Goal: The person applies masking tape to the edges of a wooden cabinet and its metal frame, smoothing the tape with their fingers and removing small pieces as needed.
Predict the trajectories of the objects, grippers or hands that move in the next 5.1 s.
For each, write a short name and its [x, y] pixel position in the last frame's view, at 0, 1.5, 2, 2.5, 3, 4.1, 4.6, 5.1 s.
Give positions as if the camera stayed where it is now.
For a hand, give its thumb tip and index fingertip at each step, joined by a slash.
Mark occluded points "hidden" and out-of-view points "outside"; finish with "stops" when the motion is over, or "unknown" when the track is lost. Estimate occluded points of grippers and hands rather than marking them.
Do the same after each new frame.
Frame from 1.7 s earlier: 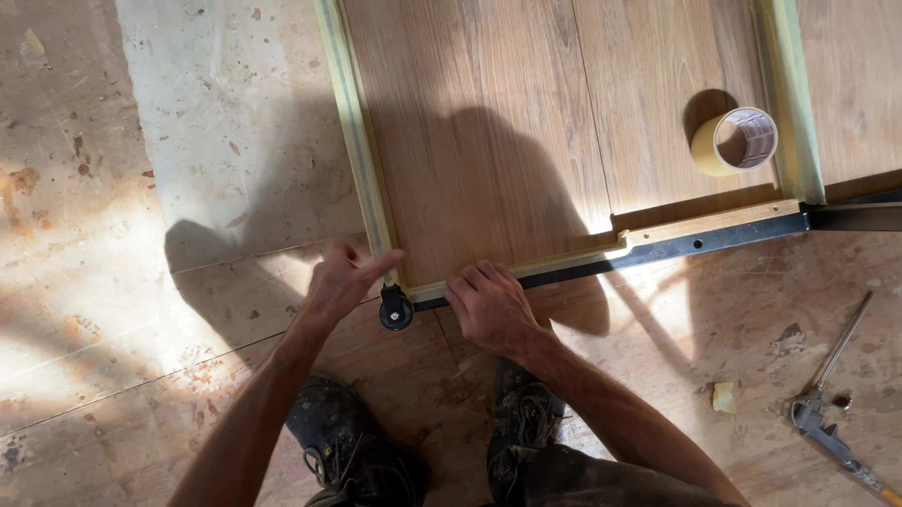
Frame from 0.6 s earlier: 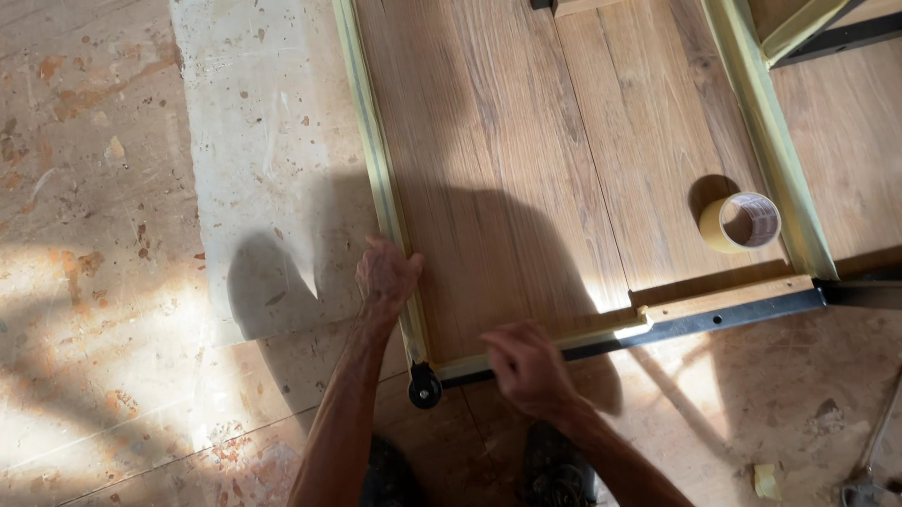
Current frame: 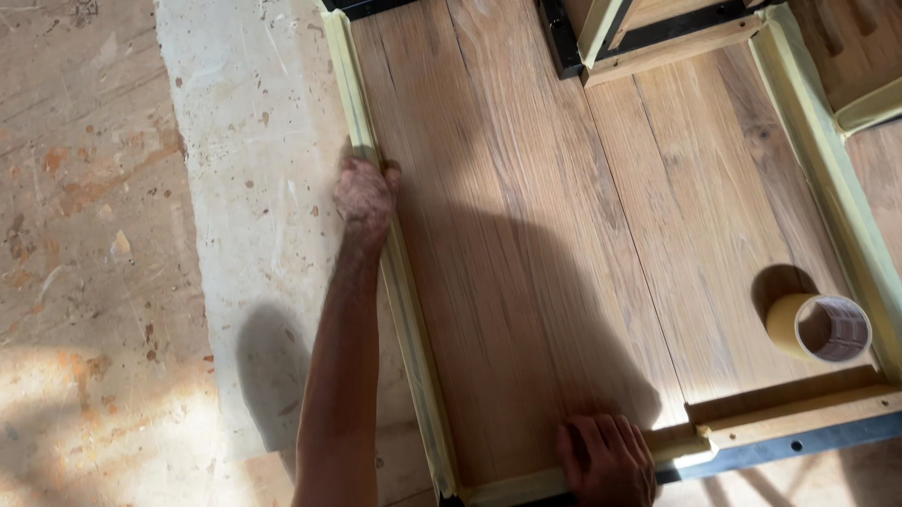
roll of masking tape: [819, 328] [819, 328] [823, 326] outside [875, 501] outside outside outside
left hand: [399, 173]/[350, 166] [440, 379]/[421, 401] [425, 372]/[415, 384] outside outside outside outside outside
right hand: [564, 426]/[571, 423] [566, 438]/[575, 440] [842, 401]/[865, 349] outside outside outside outside outside

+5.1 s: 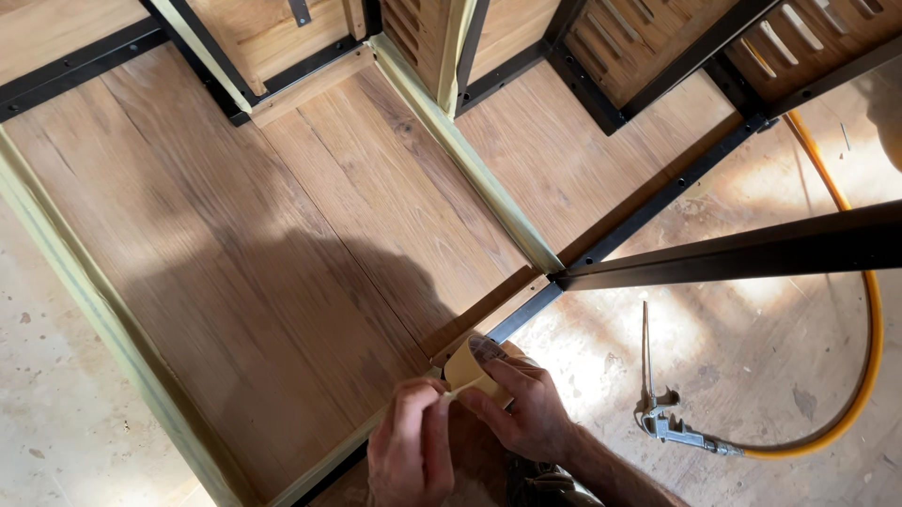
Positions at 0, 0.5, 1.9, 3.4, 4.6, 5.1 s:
roll of masking tape: [478, 369] [471, 389] outside outside outside [877, 149]
strip of masking tape: hidden [418, 401] [723, 425] outside [771, 190] [758, 239]
left hand: [439, 402]/[444, 398] [384, 394]/[363, 391] [630, 421]/[614, 402] outside [714, 202]/[691, 197] [658, 308]/[658, 311]
right hand: [467, 394]/[474, 358] [460, 428]/[462, 371] [856, 439]/[855, 442] [735, 365]/[714, 338] [857, 202]/[851, 175] [843, 182]/[825, 155]

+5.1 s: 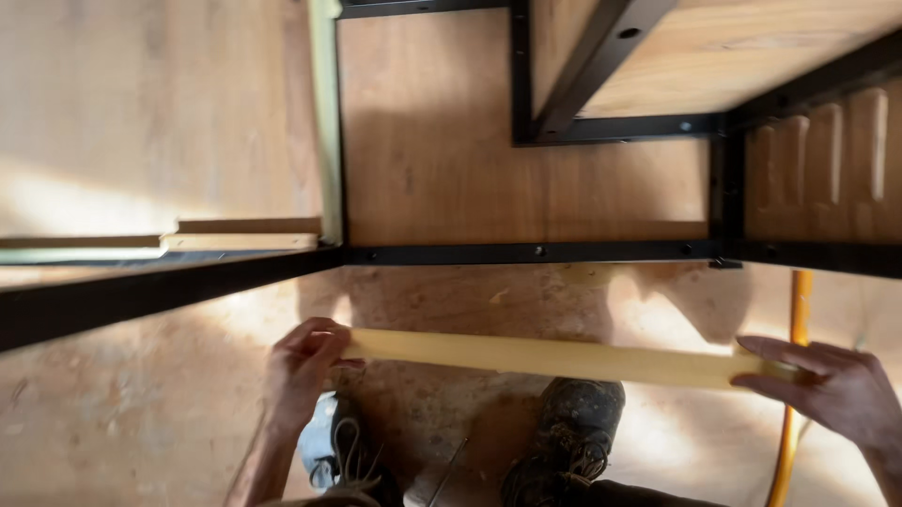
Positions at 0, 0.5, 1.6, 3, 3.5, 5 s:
roll of masking tape: [772, 370] [731, 288] [755, 273] [751, 269] [761, 285] [760, 314]
strip of masking tape: [543, 358] [529, 278] [519, 266] [506, 258] [508, 262] [499, 262]
left hand: [354, 336]/[355, 339] [356, 273]/[352, 267] [356, 263]/[351, 276] [597, 329]/[590, 317] [707, 259]/[709, 258] [727, 265]/[725, 259]
right hand: [733, 382]/[743, 335] [718, 287]/[718, 273] [731, 249]/[764, 276] [729, 254]/[759, 278] [740, 270]/[752, 268] [710, 301]/[782, 285]

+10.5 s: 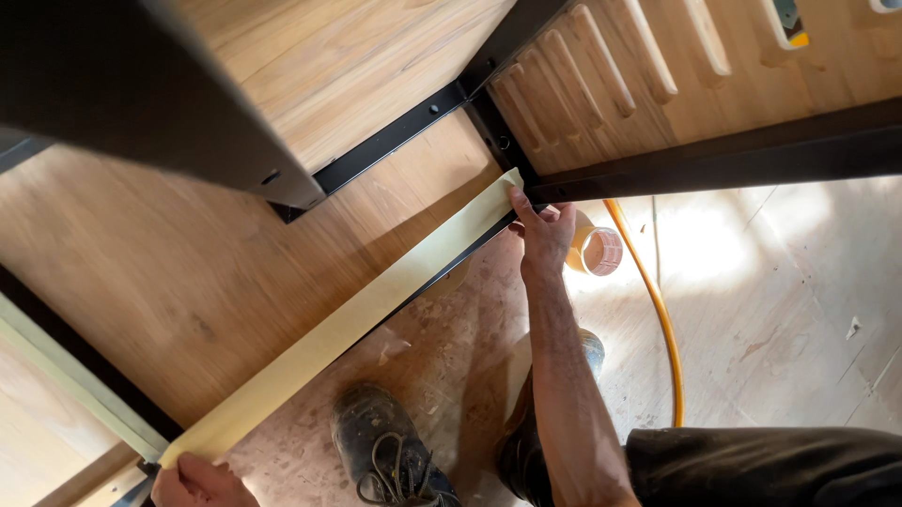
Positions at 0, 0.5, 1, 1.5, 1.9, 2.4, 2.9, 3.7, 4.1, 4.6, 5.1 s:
strip of masking tape: [350, 320] [345, 322] [346, 320] [350, 314] [355, 314] [358, 310] [359, 316] [355, 316] [352, 316] [341, 332] [354, 339]
left hand: [182, 463]/[207, 487] [169, 455]/[191, 456] [167, 455]/[189, 458] [175, 450]/[194, 454] [176, 448]/[198, 455] [184, 444]/[187, 451] [182, 440]/[203, 443] [183, 440]/[181, 445] [181, 440]/[178, 444] [150, 502]/outside outside
right hand: [516, 190]/[541, 200] [482, 220]/[519, 213] [458, 238]/[503, 227] [497, 253]/[480, 220] [437, 305]/[429, 270] [402, 339]/[385, 306] [413, 284]/[397, 273] [379, 356]/[373, 309] [345, 388]/[330, 342] [410, 353]/[393, 308] [401, 343]/[401, 289]

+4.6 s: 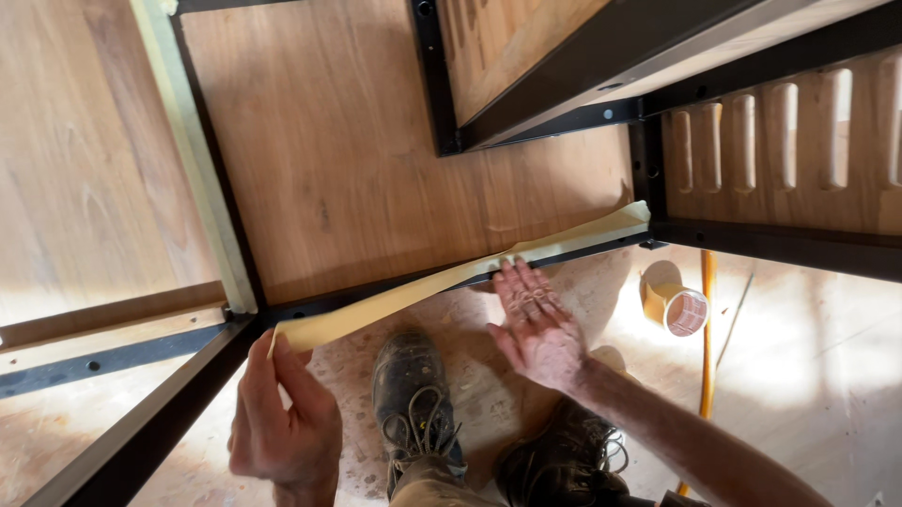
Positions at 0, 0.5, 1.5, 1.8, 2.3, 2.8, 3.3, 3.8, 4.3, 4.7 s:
left hand: [281, 336]/[270, 335] [273, 379]/[290, 376] [265, 315]/[258, 313] [267, 307]/[256, 306] [262, 314]/[259, 314] [252, 312]/[250, 317] [261, 309]/[254, 312] stops
right hand: [489, 324]/[499, 275] [491, 310]/[515, 261] [426, 324]/[444, 276] [416, 328]/[426, 280] [442, 342]/[443, 297] [502, 315]/[517, 272] [437, 330]/[454, 279] [397, 342]/[412, 289] [343, 359]/[350, 304] [352, 363]/[361, 305]

